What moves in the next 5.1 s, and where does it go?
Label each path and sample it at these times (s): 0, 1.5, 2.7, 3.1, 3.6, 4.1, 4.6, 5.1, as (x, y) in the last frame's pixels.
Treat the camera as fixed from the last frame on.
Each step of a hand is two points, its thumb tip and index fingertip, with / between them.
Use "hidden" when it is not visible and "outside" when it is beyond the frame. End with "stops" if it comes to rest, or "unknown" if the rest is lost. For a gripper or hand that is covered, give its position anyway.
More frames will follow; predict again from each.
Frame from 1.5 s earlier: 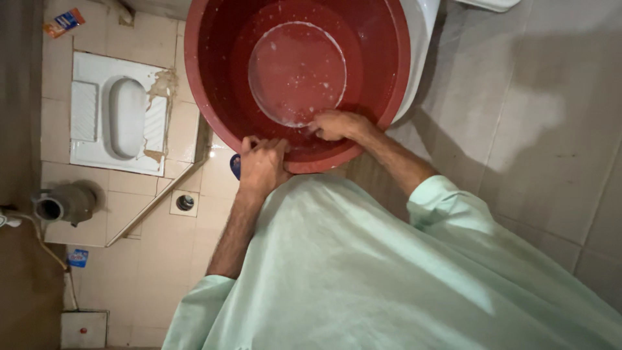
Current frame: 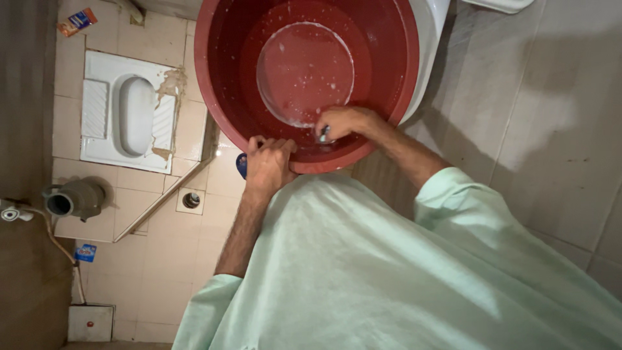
small soapy scrubbing pad: (324, 135) (322, 154) hidden hidden hidden (351, 149) (338, 153) (323, 159)
right hand: (326, 142)/(317, 140) (306, 148)/(322, 150) (305, 159)/(308, 152) (341, 139)/(348, 141) (317, 154)/(320, 151) (337, 139)/(346, 140) (318, 150)/(322, 145) (315, 167)/(308, 150)

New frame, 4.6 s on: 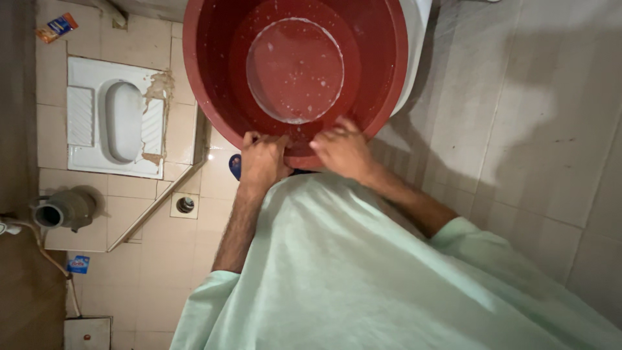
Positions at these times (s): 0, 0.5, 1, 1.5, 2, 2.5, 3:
small soapy scrubbing pad: (333, 147) (319, 153) (313, 150) (313, 144) (312, 137) (309, 142) (303, 145)
left hand: (285, 162)/(288, 146) (283, 161)/(285, 145) (284, 162)/(287, 143) (291, 161)/(287, 144) (289, 165)/(289, 142) (288, 163)/(288, 135) (258, 162)/(216, 143)
right hand: (313, 145)/(316, 140) (311, 161)/(303, 145) (308, 153)/(310, 146) (302, 155)/(301, 146) (312, 143)/(302, 130) (294, 134)/(309, 144) (307, 151)/(290, 139)

